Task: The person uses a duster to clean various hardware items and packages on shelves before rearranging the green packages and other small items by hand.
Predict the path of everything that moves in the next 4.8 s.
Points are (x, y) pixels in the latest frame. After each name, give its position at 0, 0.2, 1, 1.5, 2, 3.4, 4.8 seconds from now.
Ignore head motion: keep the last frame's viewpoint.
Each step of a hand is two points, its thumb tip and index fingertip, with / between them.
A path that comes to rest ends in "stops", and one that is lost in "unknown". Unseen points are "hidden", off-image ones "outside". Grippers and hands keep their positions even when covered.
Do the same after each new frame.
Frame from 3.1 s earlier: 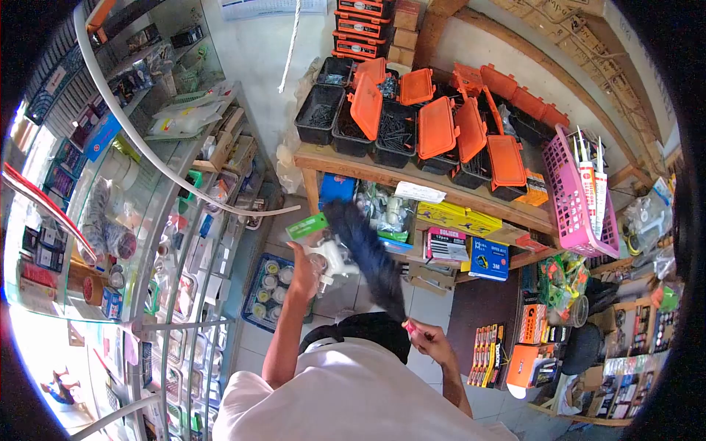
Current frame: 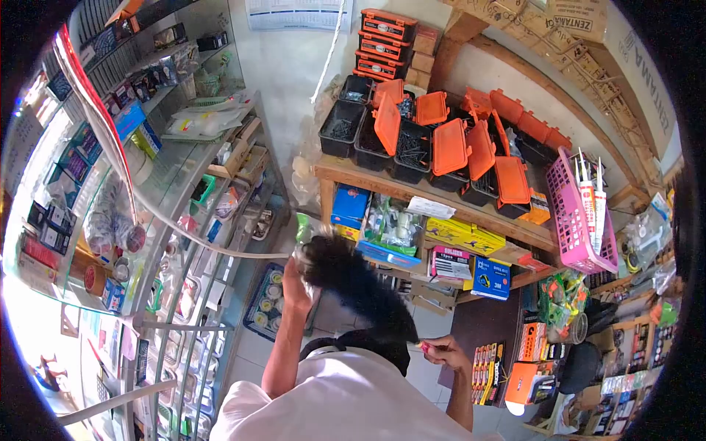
black feather duster with pink handle: (364, 292) (380, 275) (384, 293) (375, 270) (373, 303) (360, 305) (429, 142)
bagged white faucet with green header: (306, 245) (326, 269) (331, 291) (329, 264) (338, 305) (342, 296) (326, 264)
left hand: (302, 257)/(315, 248) (304, 260)/(320, 259) (317, 277)/(327, 270) (335, 286)/(341, 267) (334, 302)/(346, 292) (332, 303)/(341, 294) (323, 269)/(329, 256)
right hand: (429, 351)/(420, 342) (431, 343)/(423, 334) (451, 342)/(441, 340) (430, 340)/(421, 332) (444, 350)/(435, 343) (439, 344)/(429, 336) (444, 208)/(442, 182)

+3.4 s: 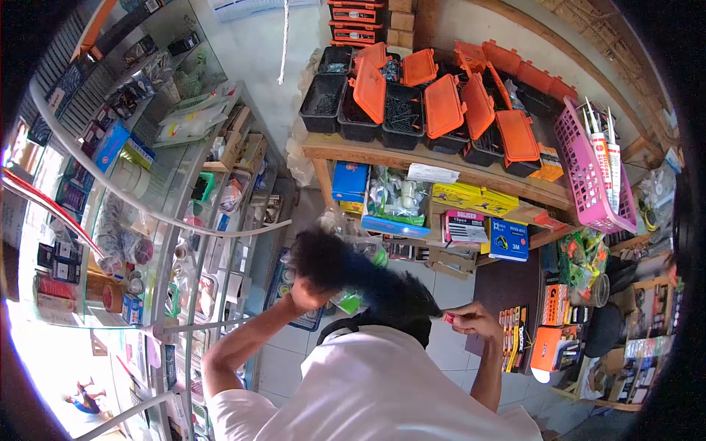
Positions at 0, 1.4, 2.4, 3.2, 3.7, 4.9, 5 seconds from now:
black feather duster with pink handle: (370, 284) (418, 104) (419, 115) stops
bagged white faucet with green header: (351, 276) (334, 246) (436, 229) (400, 191) stops
small round clear plastic container: hidden hidden hidden (296, 305) (296, 305) (299, 284) (298, 286)
left hand: (338, 287)/(345, 276) (324, 253)/(328, 239) (394, 245)/(400, 236) (327, 325)/(336, 320) (319, 327)/(324, 326) (308, 290)/(291, 284) (306, 291)/(289, 286)
right hand: (454, 319)/(444, 311) (440, 176)/(436, 146) (453, 238)/(454, 222) (415, 198)/(431, 184) (410, 296)/(420, 281) (413, 330)/(413, 329) (413, 329)/(414, 327)

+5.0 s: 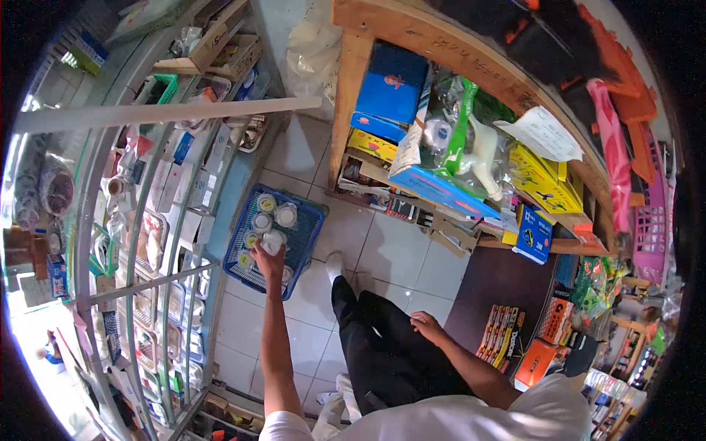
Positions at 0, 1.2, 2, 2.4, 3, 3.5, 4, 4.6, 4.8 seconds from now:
black feather duster with pink handle: (579, 55) (588, 113) (365, 286) (342, 244) (274, 209) (206, 222) (181, 280) (186, 268) (184, 264)
small round clear plastic container: (271, 243) (304, 381) (294, 363) (274, 348) (155, 283) (132, 223) (117, 233) (96, 249) (97, 241)
left hand: (282, 249)/(260, 240) (314, 370)/(297, 370) (280, 358)/(295, 352) (268, 349)/(276, 338) (161, 292)/(169, 277) (127, 220)/(151, 206) (103, 227)/(117, 206) (99, 250)/(110, 224) (113, 244)/(129, 223)
right hand: (411, 319)/(410, 315) (571, 347)/(556, 336) (423, 331)/(422, 325) (383, 290)/(395, 296) (285, 280)/(293, 295) (216, 317)/(223, 315) (243, 348)/(240, 340) (245, 347)/(241, 333) (250, 356)/(247, 340)

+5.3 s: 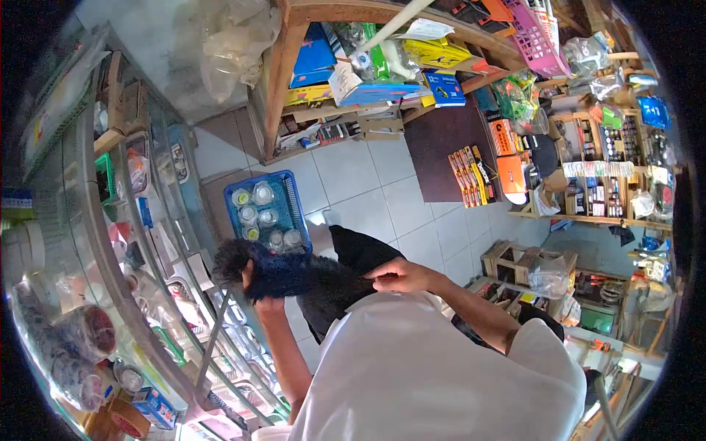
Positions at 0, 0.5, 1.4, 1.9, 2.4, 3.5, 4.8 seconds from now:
black feather duster with pink handle: (298, 276) (331, 262) (278, 288) (270, 280) (280, 233) (377, 225) (413, 198)
small round clear plastic container: hidden hidden hidden hidden (224, 282) (263, 218) hidden
left hand: (243, 267)/(254, 251) (281, 271)/(288, 256) (252, 296)/(254, 282) (251, 282)/(254, 273) (208, 289)/(216, 270) (276, 220)/(263, 209) (341, 218)/(326, 212)
right hand: (376, 289)/(366, 279) (396, 266)/(396, 257) (333, 283)/(347, 290) (326, 280)/(342, 285) (335, 255)/(352, 265) (402, 243)/(413, 253) (433, 216)/(436, 225)

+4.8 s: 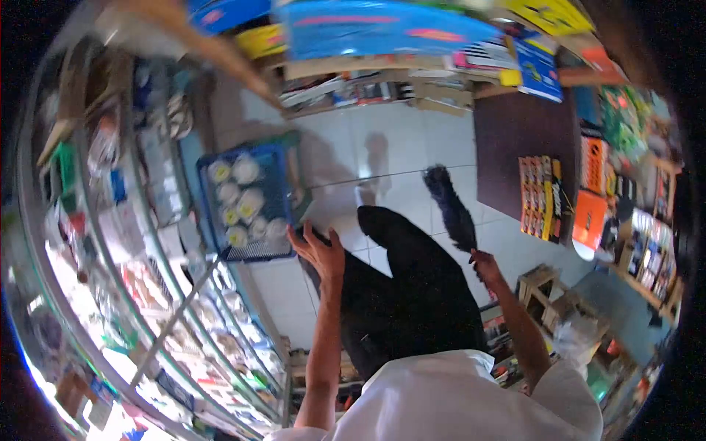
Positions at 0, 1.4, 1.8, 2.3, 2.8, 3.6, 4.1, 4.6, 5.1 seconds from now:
black feather duster with pink handle: (455, 215) (551, 223) (618, 201) (625, 194) (638, 205) (638, 200) (643, 201) (639, 193) (639, 195)
brown cardboard box of metal rings: hidden (500, 10) (525, 23) (519, 12) (555, 38) (608, 68) (608, 68) (610, 70) (574, 39)
orange cardboard box: hidden (601, 65) (601, 65) (601, 65) (601, 65) (607, 70) (612, 74) (620, 77) (621, 83)
left hand: (330, 230)/(308, 220) (394, 155)/(392, 155) (601, 60)/(596, 32) (580, 55)/(572, 43) (589, 89)/(583, 75) (609, 75)/(607, 64) (613, 74)/(611, 64) (606, 108)/(617, 84) (583, 53)/(582, 31)
right hand: (471, 252)/(471, 265) (535, 270)/(528, 278) (604, 235)/(598, 244) (612, 235)/(608, 243) (623, 236)/(618, 247) (622, 228)/(618, 234) (627, 223)/(623, 231) (622, 208)/(618, 221) unknown

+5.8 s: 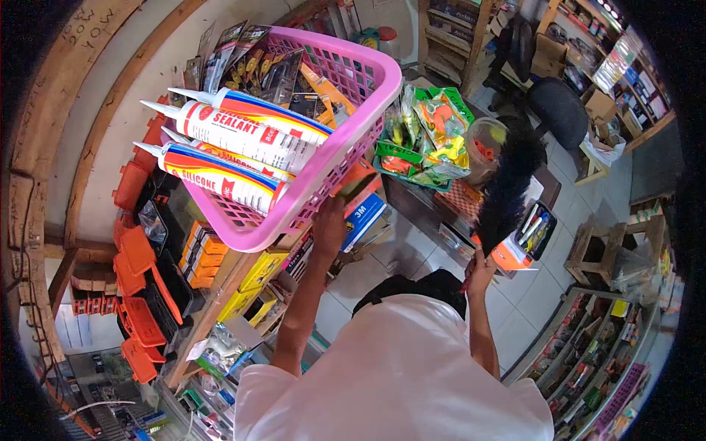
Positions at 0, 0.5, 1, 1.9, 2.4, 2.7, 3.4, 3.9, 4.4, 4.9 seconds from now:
black feather duster with pink handle: (507, 193) (481, 189) (493, 192) (534, 186) (547, 198) (543, 189) (480, 188) (391, 320) (377, 328) (362, 316)
green packet with orange and yellow contents: (443, 116) (443, 116) (443, 116) (443, 116) (455, 112) (464, 108) (390, 278) (325, 302) (311, 307) (298, 304)
left hand: (338, 211)/(339, 199) (361, 199)/(337, 186) (380, 150)/(356, 149) (460, 117)/(447, 89) (444, 123)/(438, 94) (455, 119)/(446, 92) (378, 289)/(389, 272) (310, 325)/(325, 297) (294, 324)/(315, 300) (279, 324)/(298, 302)
right hand: (479, 246)/(478, 261) (464, 248)/(463, 261) (469, 247)/(469, 262) (507, 247)/(505, 261) (519, 252)/(515, 264) (520, 244)/(517, 257) (498, 255)/(499, 266) (453, 317)/(443, 309) (434, 332)/(424, 322) (425, 328)/(424, 333)

